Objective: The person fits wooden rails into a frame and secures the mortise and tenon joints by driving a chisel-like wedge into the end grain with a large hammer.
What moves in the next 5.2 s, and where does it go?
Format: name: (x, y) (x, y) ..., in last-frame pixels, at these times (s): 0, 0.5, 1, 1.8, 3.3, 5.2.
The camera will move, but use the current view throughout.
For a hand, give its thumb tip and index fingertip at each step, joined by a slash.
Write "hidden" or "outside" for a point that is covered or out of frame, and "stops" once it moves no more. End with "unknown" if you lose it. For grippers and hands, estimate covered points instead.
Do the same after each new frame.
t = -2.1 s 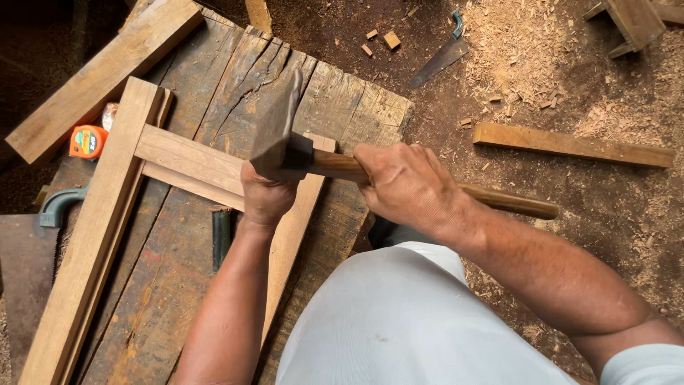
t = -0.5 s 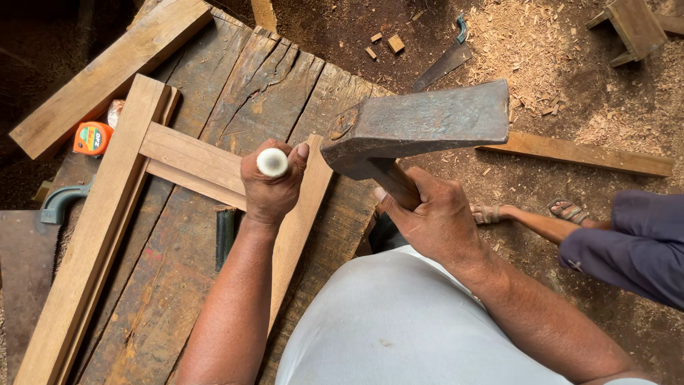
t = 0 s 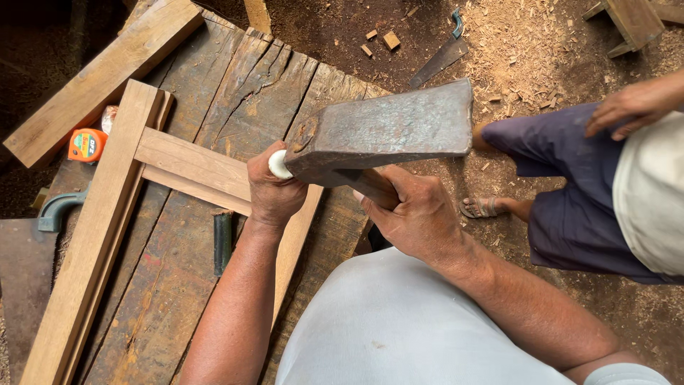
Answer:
adze hammer with wooden handle: (361, 171) (346, 161) (348, 160) (340, 146) (345, 136) (366, 124)
white-handled chisel: (279, 166) (280, 166) (282, 163) (286, 159) (228, 146) hidden
left hand: (316, 155)/(302, 161) (314, 157)/(308, 155) (320, 161)/(310, 150) (322, 157)/(303, 165) (263, 130)/(258, 138) unknown
right hand: (360, 198)/(369, 183) (361, 193)/(375, 187) (374, 183)/(378, 180) (380, 180)/(400, 191) (362, 174)/(374, 171) (421, 165)/(433, 167)

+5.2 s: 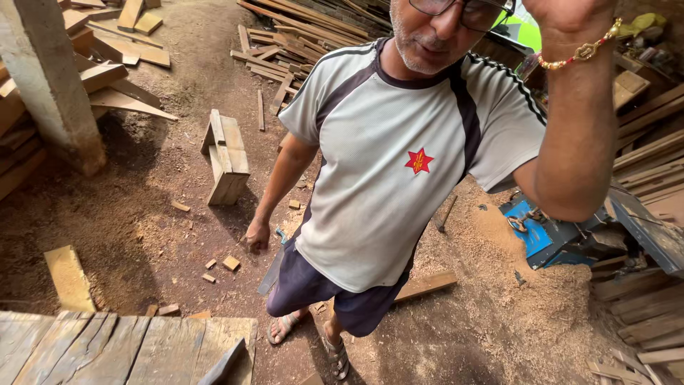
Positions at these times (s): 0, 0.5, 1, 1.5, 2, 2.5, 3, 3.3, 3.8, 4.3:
adze hammer with wooden handle: (224, 364) outside outside outside outside outside outside outside stops
right hand: (289, 372)/(301, 369) outside outside (316, 373)/(320, 361) outside outside (264, 373)/(270, 370) (244, 377)/(265, 355) outside/(272, 366) outside

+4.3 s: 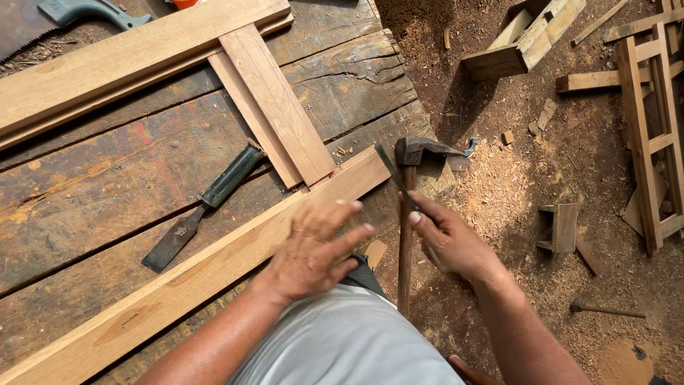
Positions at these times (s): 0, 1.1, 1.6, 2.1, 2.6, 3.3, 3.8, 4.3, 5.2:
adze hammer with wooden handle: (407, 198) (407, 198) (407, 198) (407, 198) (407, 198) (407, 198) (407, 198) (407, 198) (391, 185)
white-handled chisel: (411, 203) (443, 116) (402, 158) (431, 149) (369, 256) (360, 264) (359, 267) (380, 268) (297, 113)
wooden frame with cross rails: (139, 198) (139, 198) (139, 198) (139, 198) (139, 198) (142, 145) (143, 155) (233, 147) (200, 144)
left hand: (352, 261)/(358, 231) (294, 224)/(278, 209) (293, 221)/(277, 208) (290, 221)/(274, 208) (275, 215)/(264, 200) (282, 244)/(268, 192) (274, 259)/(266, 208) (360, 268)/(405, 228) (296, 129)/(290, 107)
right hand: (410, 219)/(399, 197) (429, 139)/(427, 133) (396, 173)/(379, 156) (414, 157)/(415, 146) (370, 261)/(367, 252) (352, 268)/(357, 253) (350, 266)/(352, 254) (374, 255)/(359, 257) (376, 232)/(381, 234)

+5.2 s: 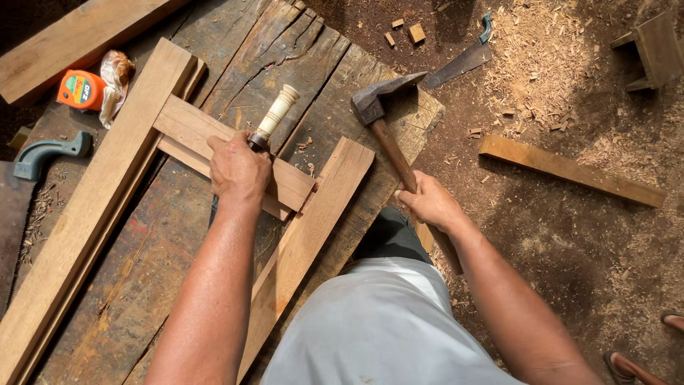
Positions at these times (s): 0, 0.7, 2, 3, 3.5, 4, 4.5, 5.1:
adze hammer with wooden handle: (389, 144) (404, 227) (416, 239) (409, 243) (403, 247) (395, 242) (401, 239) (399, 235)
white-handled chisel: (258, 141) (255, 148) (109, 92) (126, 93) (117, 105) (131, 121) (264, 155) (289, 160)
wooden frame with cross rails: (166, 251) (154, 254) (151, 246) (158, 244) (158, 250) (167, 262) (146, 269) (146, 269)
left hand: (264, 156)/(249, 139) (266, 153)/(247, 145) (132, 101)/(106, 105) (158, 106)/(113, 108) (158, 115)/(123, 112) (156, 128)/(122, 116) (295, 158)/(289, 154) (318, 158)/(308, 159)
right hand: (401, 197)/(410, 193) (431, 281)/(435, 265) (437, 301)/(441, 292) (435, 297)/(440, 287) (434, 302)/(439, 292) (428, 292)/(433, 282) (434, 289)/(433, 272) (430, 285)/(429, 268)

